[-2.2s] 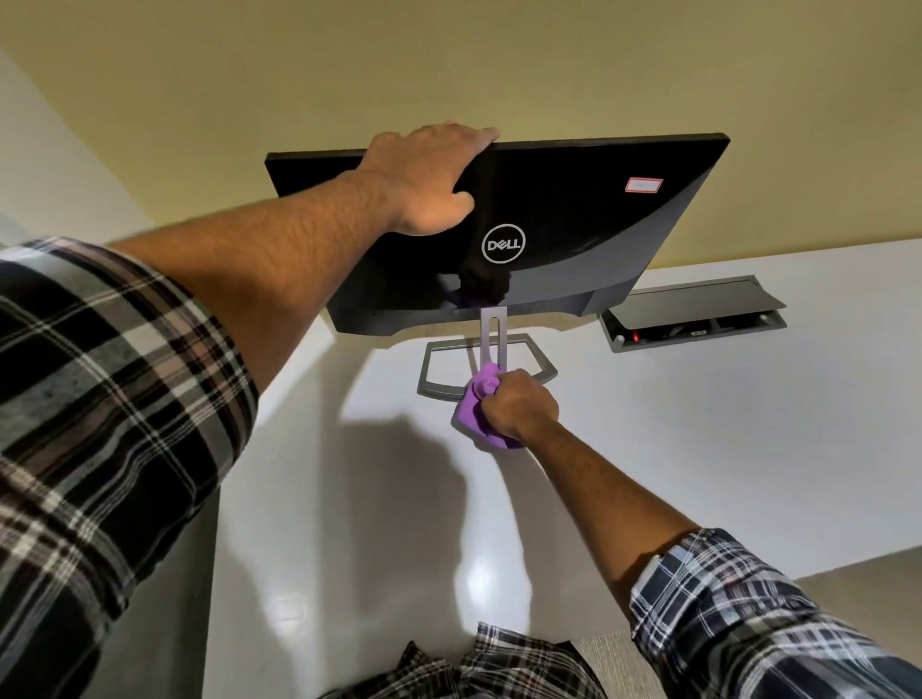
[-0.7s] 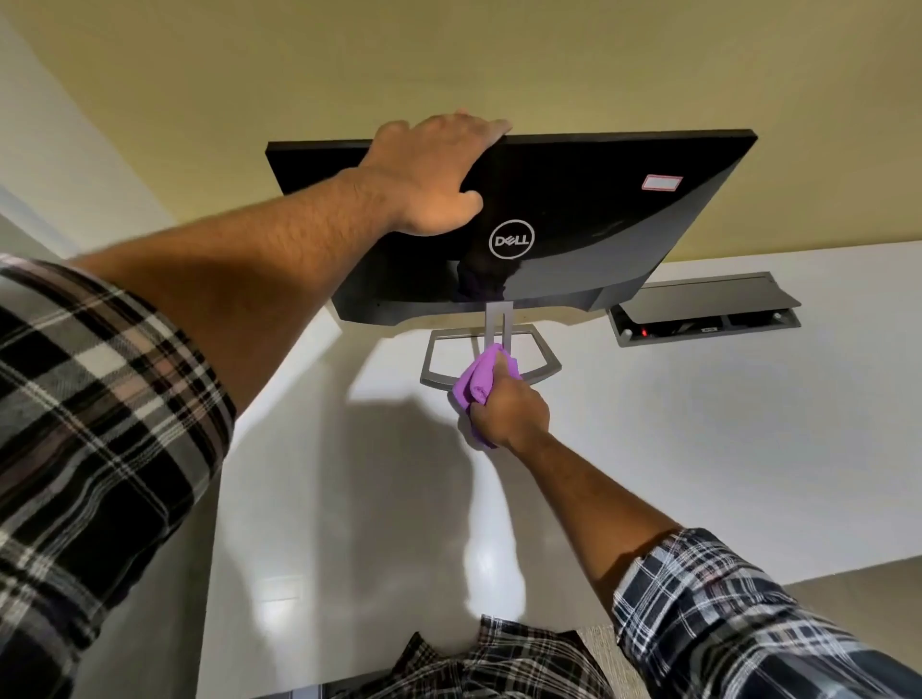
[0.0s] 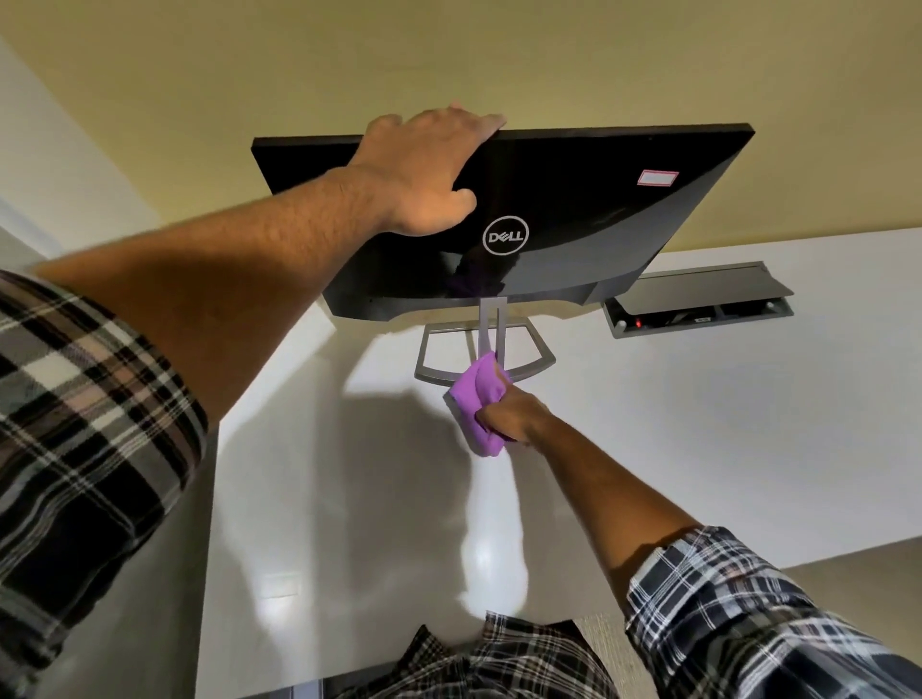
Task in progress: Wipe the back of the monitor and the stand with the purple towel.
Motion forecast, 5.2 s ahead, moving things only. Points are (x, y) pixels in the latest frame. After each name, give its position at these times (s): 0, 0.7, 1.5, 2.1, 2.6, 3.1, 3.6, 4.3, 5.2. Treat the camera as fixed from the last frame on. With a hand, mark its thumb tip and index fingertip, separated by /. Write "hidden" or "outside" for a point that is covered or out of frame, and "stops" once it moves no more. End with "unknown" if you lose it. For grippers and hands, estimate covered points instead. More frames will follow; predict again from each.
black Dell monitor: (500, 231) (501, 228) (502, 224) (501, 227) (500, 222) (506, 219) (505, 223) (523, 274) (554, 289)
purple towel: (477, 402) (476, 399) (481, 400) (488, 365) (504, 320) (499, 311) (511, 406) (544, 453) (654, 498)
left hand: (465, 194)/(494, 110) (464, 194)/(494, 109) (465, 187)/(494, 104) (463, 188)/(493, 107) (464, 185)/(492, 103) (469, 181)/(499, 98) (471, 190)/(500, 105) (489, 268)/(528, 173) (512, 301)/(513, 195)
right hand: (483, 420)/(486, 407) (483, 388)/(501, 392) (479, 436)/(489, 377) (481, 421)/(482, 350) (491, 341)/(497, 292) (508, 354)/(497, 301) (525, 443)/(511, 438) (569, 458)/(550, 451) (686, 586)/(660, 512)

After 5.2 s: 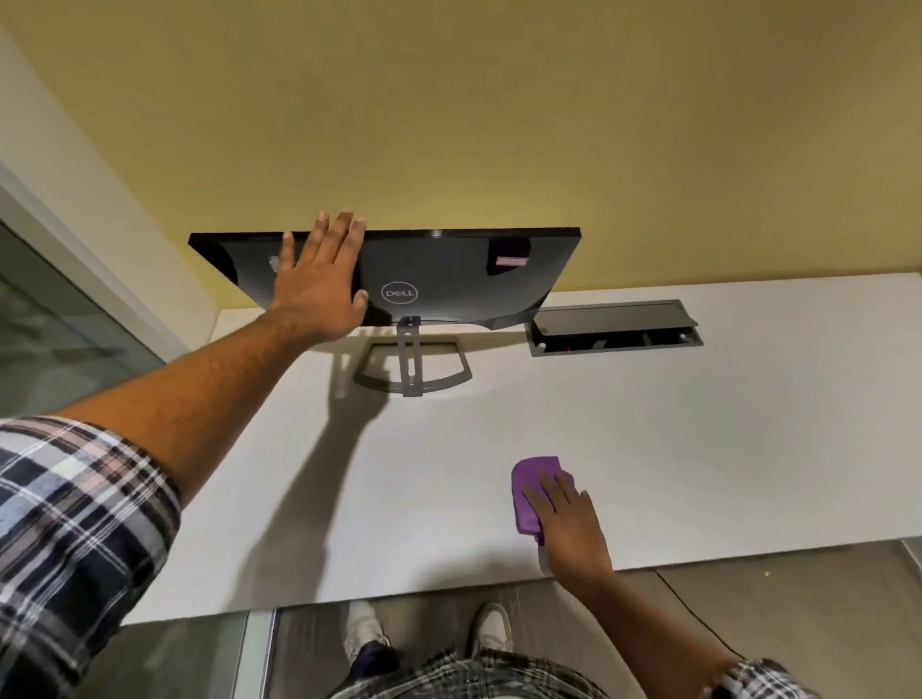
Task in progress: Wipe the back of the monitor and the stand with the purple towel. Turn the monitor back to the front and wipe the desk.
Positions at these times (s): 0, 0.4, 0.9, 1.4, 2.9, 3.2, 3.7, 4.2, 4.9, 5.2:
black Dell monitor: (395, 284) (397, 285) (395, 282) (389, 283) (391, 328) (391, 326) (393, 323) (380, 339) (381, 329) (385, 336)
purple towel: (536, 491) (536, 508) (556, 490) stops
left hand: (363, 291)/(354, 215) (329, 286)/(323, 212) (245, 272)/(222, 209) (246, 261)/(226, 230) (288, 399)/(290, 373) (313, 418)/(314, 387) (339, 420)/(332, 395) (337, 263)/(377, 222) (381, 242)/(453, 218) (387, 238)/(457, 217)
right hand: (554, 572)/(537, 502) (517, 518)/(525, 451) (513, 274)/(543, 227) (513, 263)/(553, 216) (514, 231)/(493, 170) (500, 224)/(474, 165) (491, 224)/(460, 165) (411, 316)/(413, 274) (329, 402)/(366, 338) (367, 406)/(391, 344)

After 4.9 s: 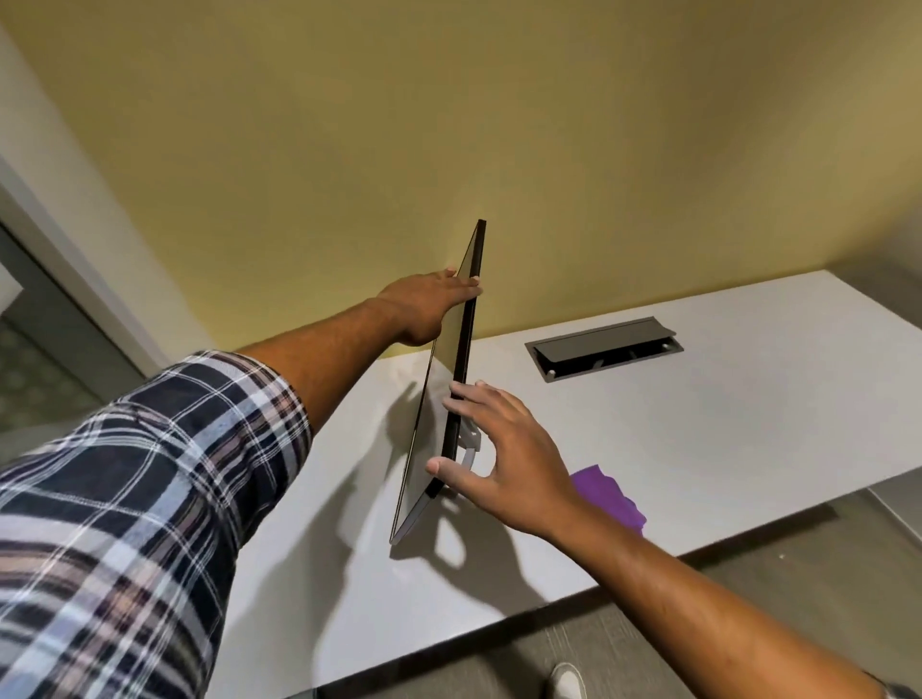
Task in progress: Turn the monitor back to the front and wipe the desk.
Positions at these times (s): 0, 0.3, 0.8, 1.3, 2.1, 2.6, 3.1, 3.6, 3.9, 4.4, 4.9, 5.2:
black Dell monitor: (447, 386) (450, 392) (492, 394) (508, 376) (489, 330) (455, 310) (442, 302) (438, 301) (437, 298) (434, 304) (433, 296) (438, 292)
purple towel: (608, 500) (608, 500) (608, 500) (608, 500) (608, 500) (608, 500) (608, 500) (608, 500) (608, 500) (577, 503) (520, 421) (491, 380)
left hand: (421, 310)/(480, 281) (425, 307)/(482, 280) (441, 307)/(479, 273) (439, 297)/(469, 261) (416, 284)/(432, 249) (387, 286)/(399, 249) (383, 277)/(389, 239) (386, 278)/(386, 235) (388, 283)/(386, 235) (416, 277)/(405, 235) stops
right hand: (431, 459)/(444, 396) (466, 456)/(468, 397) (570, 429)/(553, 394) (603, 391)/(594, 363) (608, 294)/(616, 287) (582, 251)/(586, 246) (560, 232)/(563, 229) (556, 225)/(558, 222) (561, 344)/(561, 330) (573, 516)/(583, 478) (521, 430)/(531, 417) (490, 380)/(495, 374)

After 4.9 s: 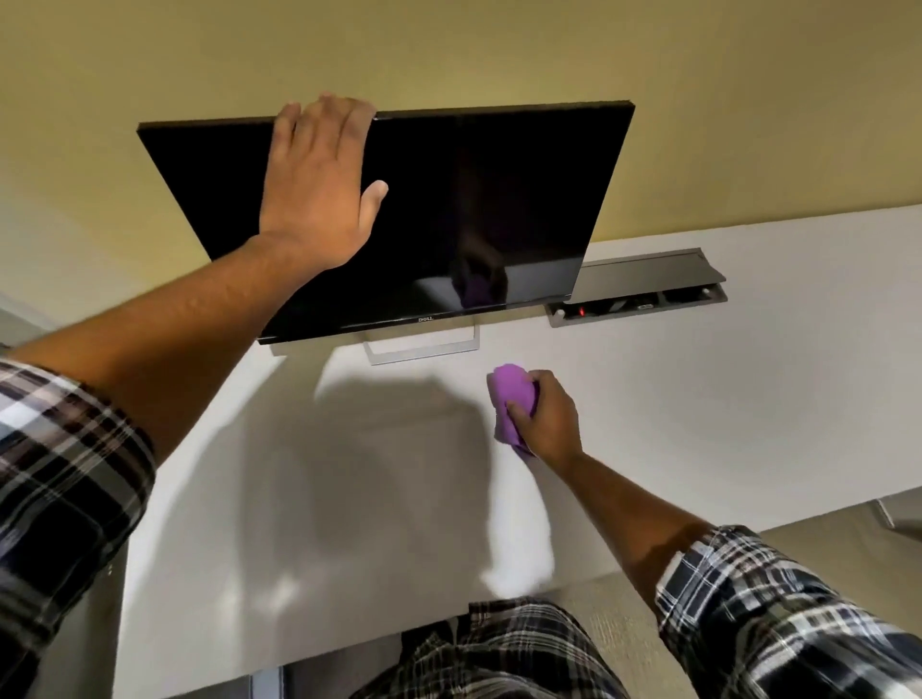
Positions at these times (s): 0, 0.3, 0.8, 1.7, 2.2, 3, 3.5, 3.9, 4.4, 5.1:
black Dell monitor: (406, 223) (410, 222) (421, 214) (418, 213) (421, 212) (416, 216) (410, 207) (412, 221) (404, 225) (404, 225)
purple towel: (513, 402) (481, 337) (452, 345) (343, 346) (377, 371) (387, 391) (482, 358) (496, 413) (539, 422) (543, 468)
left hand: (382, 180)/(361, 106) (386, 176)/(359, 99) (385, 164)/(351, 101) (339, 181)/(352, 96) (340, 187)/(349, 97) (346, 187)/(353, 96) (355, 186)/(351, 118) (368, 207)/(362, 99) (523, 432)/(495, 407) (511, 478)/(502, 486)
right hand: (511, 406)/(527, 388) (480, 328)/(488, 318) (437, 383)/(452, 344) (352, 369)/(352, 328) (380, 397)/(367, 352) (403, 407)/(380, 385) (483, 386)/(470, 356) (498, 408)/(489, 418) (548, 395)/(540, 375) (574, 424)/(570, 426)

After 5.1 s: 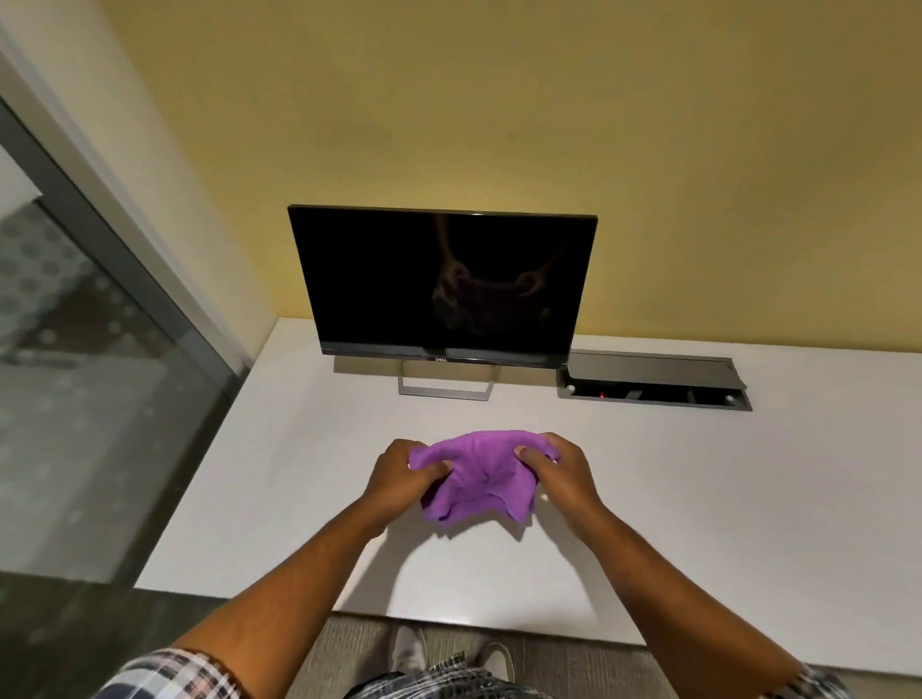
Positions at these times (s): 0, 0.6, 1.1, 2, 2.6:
purple towel: (483, 474) (508, 466) (533, 480) (587, 455) (591, 443)
left hand: (446, 465)/(440, 472) (441, 439)/(431, 459) (509, 468)/(510, 459) (556, 461)/(553, 444) (568, 458)/(570, 454)
right hand: (521, 448)/(519, 450) (518, 479)/(532, 455) (548, 510)/(552, 493) (622, 487)/(610, 463) (631, 475)/(618, 455)

